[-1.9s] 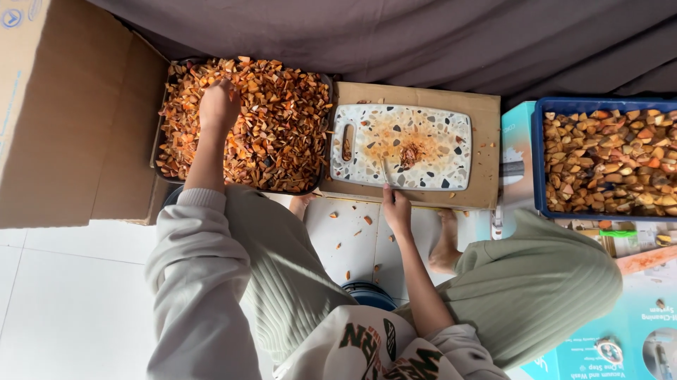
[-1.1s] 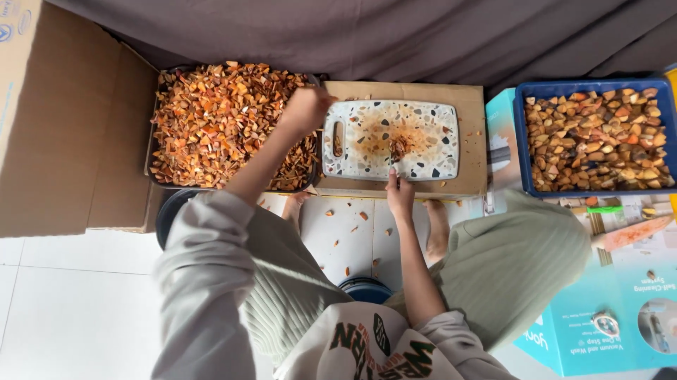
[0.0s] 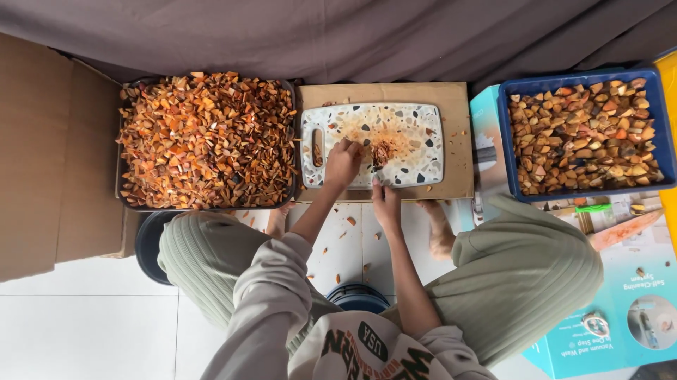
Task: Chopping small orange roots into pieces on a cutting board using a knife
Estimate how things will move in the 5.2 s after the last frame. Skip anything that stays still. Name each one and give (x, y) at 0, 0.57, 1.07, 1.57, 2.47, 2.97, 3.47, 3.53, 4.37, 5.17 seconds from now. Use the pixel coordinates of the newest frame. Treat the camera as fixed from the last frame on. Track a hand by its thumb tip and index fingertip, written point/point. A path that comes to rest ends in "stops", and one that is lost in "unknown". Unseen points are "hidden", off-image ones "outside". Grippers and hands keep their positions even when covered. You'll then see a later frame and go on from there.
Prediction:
orange root chunk: (362, 151) (361, 159) (364, 163) (365, 163) (363, 162) (363, 163) (359, 164) stops
left hand: (361, 158)/(358, 150) (362, 164)/(359, 160) (363, 172)/(359, 162) (364, 168)/(364, 165) (361, 168)/(362, 162) (361, 167)/(360, 159) (361, 166)/(360, 162) stops

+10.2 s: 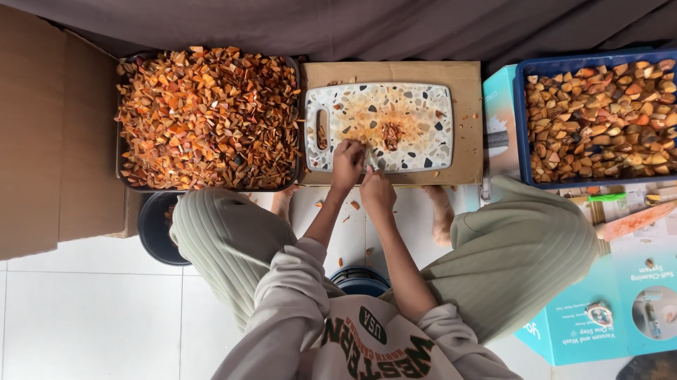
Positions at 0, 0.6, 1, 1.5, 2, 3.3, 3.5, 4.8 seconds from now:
small knife with pale green blade: (370, 161) (376, 158) (387, 149) (431, 144) (429, 142) (433, 143) (431, 147) (399, 154)
small pile of sliced orange root: (391, 134) (391, 134) (391, 134) (395, 129) (402, 119) (404, 103) (383, 83) hidden
left hand: (363, 151)/(365, 150) (365, 152)/(365, 148) (369, 149)/(347, 125) (412, 152)/(387, 108) (417, 135)/(419, 102) (411, 105)/(403, 108) (395, 85)/(393, 94) (157, 172)/(152, 175)
right hand: (368, 167)/(371, 181) (373, 166)/(376, 179) (388, 159)/(387, 172) (426, 154)/(419, 164) (426, 151)/(418, 163) (430, 154)/(421, 168) (428, 156)/(419, 168) (397, 163)/(390, 177)

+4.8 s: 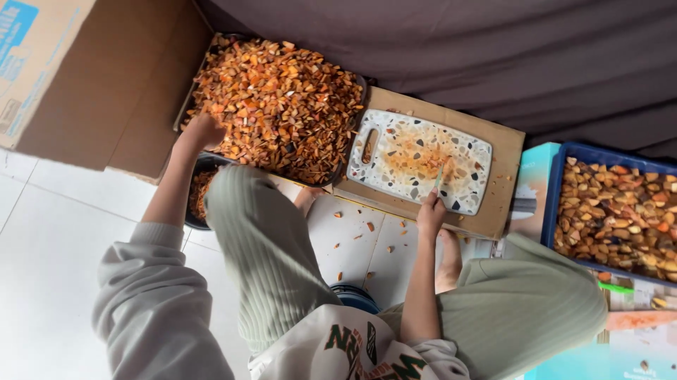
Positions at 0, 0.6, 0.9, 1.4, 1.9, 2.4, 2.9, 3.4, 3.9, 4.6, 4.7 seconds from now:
small knife with pale green blade: (439, 183) (469, 186) (479, 185) (475, 185) (472, 185) (453, 179) (426, 175) (412, 178) stops
leftover orange root crumbs: (425, 161) (430, 165) (427, 168) (418, 175) (415, 157) (330, 94) (196, 170) hidden hidden hidden hidden
left hand: (224, 130)/(216, 132) (431, 173)/(457, 152) (442, 174)/(460, 161) (428, 173)/(436, 170) (434, 158)/(433, 158) (346, 89)/(348, 88) (192, 173)/(192, 163) (216, 87)/(212, 89) (262, 98)/(246, 78) (261, 85)/(254, 75) (264, 86)/(255, 77)
right hand: (435, 190)/(423, 202) (463, 194)/(449, 204) (474, 193)/(457, 206) (471, 194)/(456, 206) (467, 196)/(452, 207) (451, 188)/(439, 201) (423, 184)/(417, 195) (407, 191)/(403, 200) stops

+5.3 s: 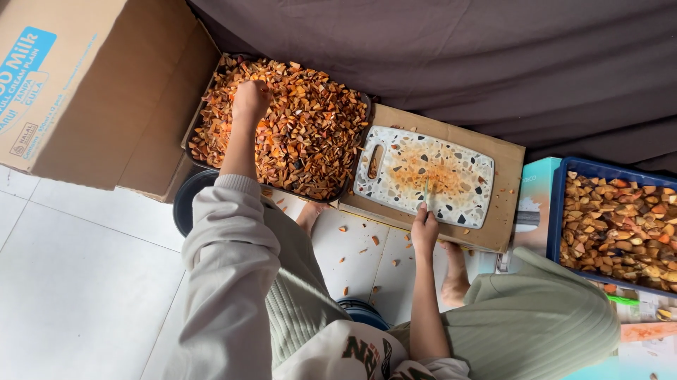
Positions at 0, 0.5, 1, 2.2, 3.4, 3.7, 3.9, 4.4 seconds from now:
small knife with pale green blade: (426, 196) (430, 198) (441, 199) (446, 194) (444, 194) (450, 199) (451, 200) (457, 199)
few orange root chunks: (263, 93) (268, 90) (382, 145) (413, 173) (432, 178) (434, 180) (436, 181) (440, 177)
left hand: (269, 94)/(269, 91) (271, 89)/(271, 90) (385, 150)/(388, 146) (409, 183)/(413, 169) (429, 183)/(429, 180) (433, 184)/(435, 175) (432, 190)/(437, 178) (433, 154)/(445, 162)
right hand: (422, 205)/(417, 214) (427, 206)/(421, 215) (437, 206)/(426, 219) (443, 201)/(434, 213) (443, 197)/(436, 210) (449, 201)/(440, 213) (448, 202)/(440, 213) (454, 201)/(442, 212)

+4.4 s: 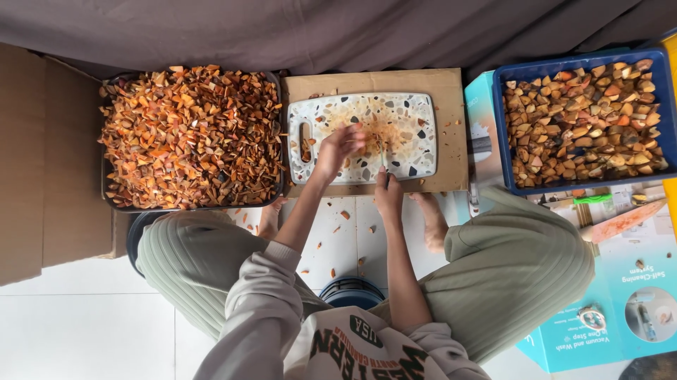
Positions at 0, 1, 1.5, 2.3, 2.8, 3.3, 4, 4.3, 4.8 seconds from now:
small knife with pale green blade: (384, 163) (368, 166) (367, 163) (365, 166) (360, 163) (362, 157) (363, 169) (363, 166) (364, 171)
few orange root chunks: (360, 145) (359, 156) stops
left hand: (342, 124)/(361, 126) (360, 156)/(361, 151) (360, 157)/(360, 154) (356, 158)/(358, 153) stops
right hand: (379, 168)/(375, 181) (363, 172)/(369, 183) (364, 174)/(369, 182) (363, 171)/(368, 183) (359, 171)/(365, 181) (358, 168)/(366, 177) (362, 174)/(366, 186) (359, 176)/(365, 187) (360, 178)/(364, 192)

